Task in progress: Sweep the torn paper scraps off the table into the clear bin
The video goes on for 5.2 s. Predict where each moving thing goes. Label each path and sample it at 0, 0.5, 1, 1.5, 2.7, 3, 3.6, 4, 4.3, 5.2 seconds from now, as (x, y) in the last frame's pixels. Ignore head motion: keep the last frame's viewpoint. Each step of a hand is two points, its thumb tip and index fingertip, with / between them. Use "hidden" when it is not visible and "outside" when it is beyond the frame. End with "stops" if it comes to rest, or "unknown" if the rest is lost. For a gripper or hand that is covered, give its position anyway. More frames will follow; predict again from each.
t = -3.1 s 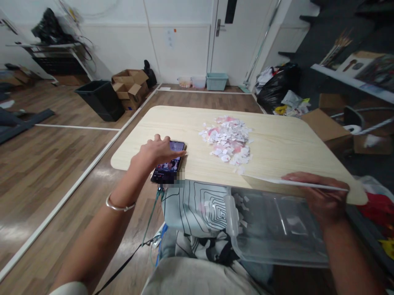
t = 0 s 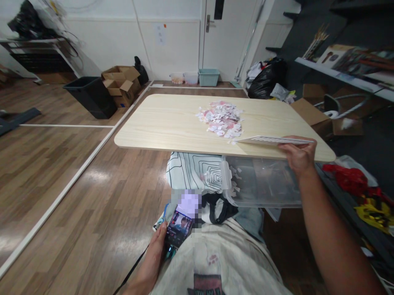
white slotted plastic panel: (276, 140) (276, 140) (275, 141) (274, 141) (282, 139) (285, 138) (279, 150) (280, 151) (280, 142) (275, 143)

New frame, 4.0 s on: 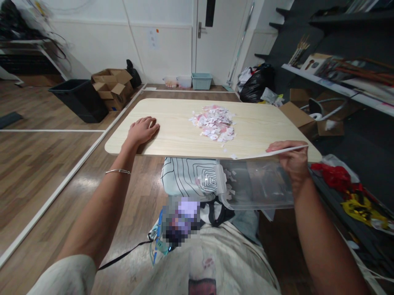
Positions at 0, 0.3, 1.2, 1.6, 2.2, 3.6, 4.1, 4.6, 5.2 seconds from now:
white slotted plastic panel: (271, 153) (270, 144) (266, 145) (265, 145) (267, 150) (268, 156) (262, 143) (262, 147) (266, 149)
right hand: (272, 150)/(277, 150) (268, 145)/(279, 144) (265, 146)/(272, 144) (266, 146)/(271, 144) (265, 148)/(272, 149) (268, 149)/(270, 153) (261, 146)/(266, 143) (262, 149)/(264, 146) (266, 149)/(269, 147)

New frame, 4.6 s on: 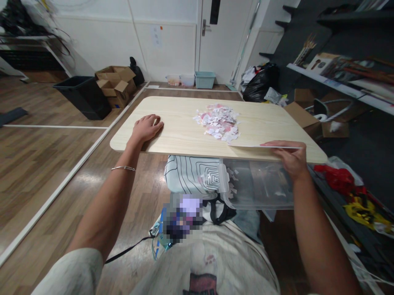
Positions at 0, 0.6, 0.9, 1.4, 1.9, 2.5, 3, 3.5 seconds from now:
white slotted plastic panel: (266, 147) (270, 149) (267, 143) (266, 138) (262, 140) (261, 144) (262, 135) (261, 139)
right hand: (266, 149)/(268, 146) (270, 149)/(273, 147) (270, 147)/(278, 143) (272, 138)/(281, 137) (269, 139)/(275, 139) (271, 143)/(275, 141) (271, 133)/(276, 134) (271, 136)/(276, 138)

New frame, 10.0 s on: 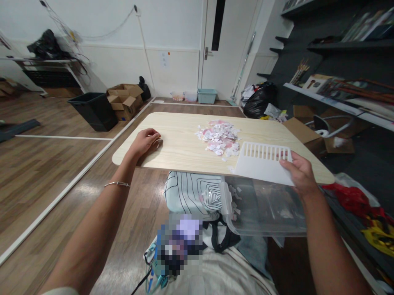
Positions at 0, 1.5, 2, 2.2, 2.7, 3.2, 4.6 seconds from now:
right hand: (272, 160)/(277, 154) (270, 162)/(276, 155) (275, 160)/(279, 154) (273, 159)/(278, 154) (271, 162)/(276, 155) (274, 161)/(278, 154) (275, 152)/(280, 148)

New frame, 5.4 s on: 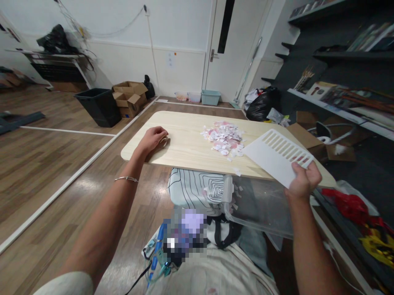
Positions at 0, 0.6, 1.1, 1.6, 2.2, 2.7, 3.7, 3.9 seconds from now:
white slotted plastic panel: (279, 157) (276, 156) (276, 157) (278, 156) (268, 153) (258, 154) (246, 156) (243, 160)
right hand: (287, 161)/(294, 157) (287, 162)/(294, 157) (287, 164)/(293, 158) (288, 162)/(296, 160) (276, 158)/(285, 162) (266, 159)/(274, 162) (257, 159)/(264, 160) (254, 160)/(260, 161)

